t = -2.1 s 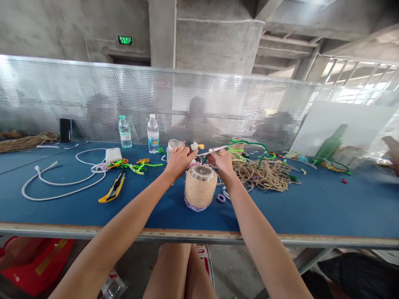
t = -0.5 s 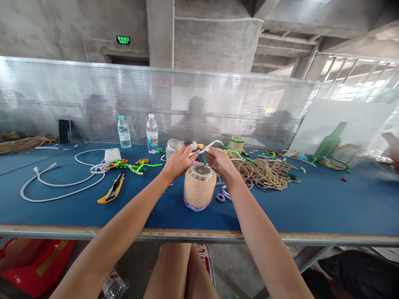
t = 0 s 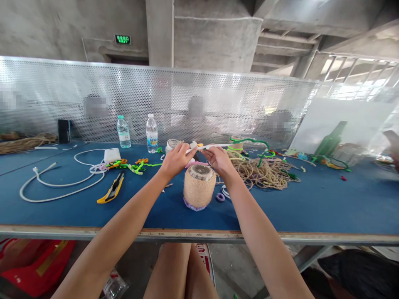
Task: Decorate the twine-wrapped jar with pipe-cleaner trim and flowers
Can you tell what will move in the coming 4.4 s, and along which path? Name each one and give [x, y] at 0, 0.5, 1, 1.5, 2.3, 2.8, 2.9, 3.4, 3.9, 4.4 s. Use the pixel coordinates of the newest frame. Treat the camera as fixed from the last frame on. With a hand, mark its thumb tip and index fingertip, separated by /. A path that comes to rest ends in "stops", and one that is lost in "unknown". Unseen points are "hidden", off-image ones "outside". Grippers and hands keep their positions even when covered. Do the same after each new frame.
green twisted pipe cleaner with white tape strip: [233, 143] [231, 154] [233, 154] [232, 153] [231, 149] [233, 148] [233, 149] [231, 169] [232, 164] [232, 163]
right hand: [206, 147]/[210, 147] [205, 145]/[208, 146] [208, 143]/[209, 145] [208, 144]/[210, 144] [206, 144]/[199, 146] [219, 141]/[206, 144] [215, 140]/[204, 145] [196, 148]/[197, 151] [196, 152]/[197, 153] [197, 149]/[200, 150]

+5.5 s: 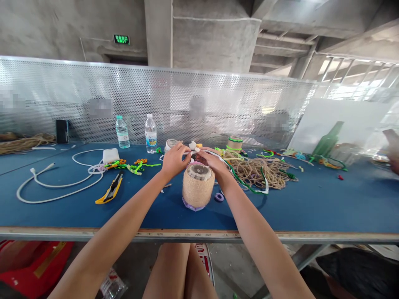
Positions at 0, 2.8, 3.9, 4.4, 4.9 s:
left hand: [189, 153]/[189, 152] [179, 151]/[183, 146] [187, 162]/[193, 148] [189, 157]/[183, 146] [192, 158]/[186, 149]
right hand: [197, 150]/[197, 150] [208, 151]/[207, 152] [191, 156]/[193, 159] [193, 162]/[190, 159] [193, 166]/[192, 166]

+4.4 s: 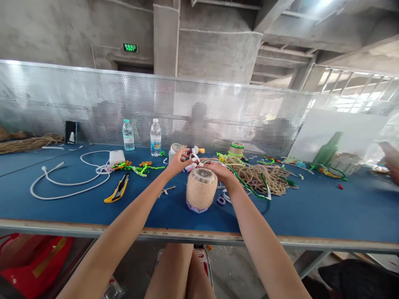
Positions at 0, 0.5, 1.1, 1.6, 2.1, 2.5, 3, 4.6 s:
green twisted pipe cleaner with white tape strip: [231, 170] [230, 172] [228, 173] [226, 168] [223, 171] [223, 168] [223, 168] [219, 155]
left hand: [193, 161]/[188, 150] [197, 162]/[190, 153] [187, 152]/[188, 153] [185, 158]/[182, 159] [194, 163]/[195, 164] [195, 160]/[195, 159] [192, 161]/[192, 161] [190, 160]/[187, 162]
right hand: [198, 166]/[195, 163] [197, 169]/[197, 170] [196, 174]/[196, 171] [203, 155]/[196, 160] [195, 159]/[191, 164] [199, 156]/[193, 164] [198, 154]/[190, 166] [218, 147]/[214, 152]

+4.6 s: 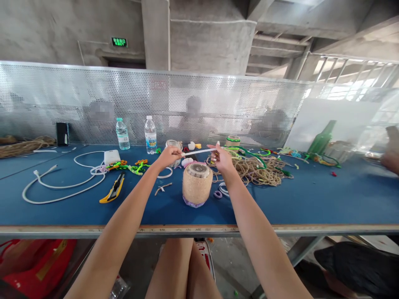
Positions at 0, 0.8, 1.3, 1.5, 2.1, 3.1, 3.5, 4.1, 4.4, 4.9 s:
green twisted pipe cleaner with white tape strip: [213, 149] [212, 150] [211, 152] [208, 152] [209, 148] [206, 151] [204, 150] [185, 149] [181, 151] [184, 155]
left hand: [185, 156]/[182, 158] [181, 160]/[179, 161] [175, 161]/[174, 163] [166, 159]/[164, 160] [165, 153]/[162, 156] [191, 156]/[189, 159] [180, 157]/[181, 158] [172, 153]/[173, 153] [178, 155]/[178, 156] [178, 154]/[181, 154]
right hand: [212, 141]/[209, 147] [217, 142]/[225, 151] [223, 139]/[227, 149] [226, 140]/[228, 148] [225, 143]/[228, 146] [195, 149]/[198, 153] [226, 140]/[223, 145] [226, 140]/[229, 135] [192, 159]/[190, 150] [190, 158]/[189, 162]

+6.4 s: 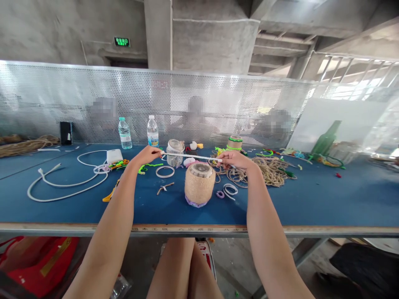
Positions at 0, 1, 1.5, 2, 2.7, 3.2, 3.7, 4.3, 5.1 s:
green twisted pipe cleaner with white tape strip: [193, 156] [198, 151] [199, 149] [200, 150] [199, 147] [197, 145] [193, 143] [191, 151] [189, 146]
left hand: [164, 153]/[164, 158] [161, 154]/[162, 154] [162, 151]/[160, 158] [160, 155]/[164, 151] [154, 154]/[151, 159] [146, 144]/[145, 140] [138, 138]/[134, 133] [137, 146]/[129, 136] [130, 141]/[126, 140]
right hand: [218, 162]/[217, 162] [237, 143]/[233, 146] [248, 145]/[247, 148] unknown

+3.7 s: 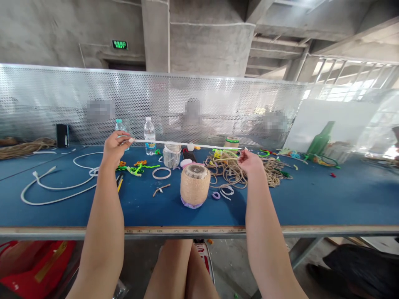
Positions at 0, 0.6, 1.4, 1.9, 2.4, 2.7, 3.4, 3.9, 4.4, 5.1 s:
green twisted pipe cleaner with white tape strip: [188, 145] [187, 153] [184, 148] [184, 148] [199, 148] [190, 146] [185, 141] [181, 141] stops
left hand: [133, 140]/[130, 135] [133, 148]/[125, 138] [125, 143]/[121, 142] [126, 140]/[116, 147] [120, 135]/[114, 134] [182, 123]/[179, 116] [197, 110]/[202, 114] [195, 109]/[198, 113] [193, 109]/[197, 107] [192, 112]/[196, 113]
right hand: [245, 147]/[241, 148] [246, 149]/[244, 149] [239, 156]/[244, 148] [241, 154]/[248, 147] [227, 132]/[233, 129] [196, 110]/[200, 107] [197, 108]/[194, 107] [196, 108]/[194, 109] [196, 109]/[194, 110] [196, 113]/[194, 119]

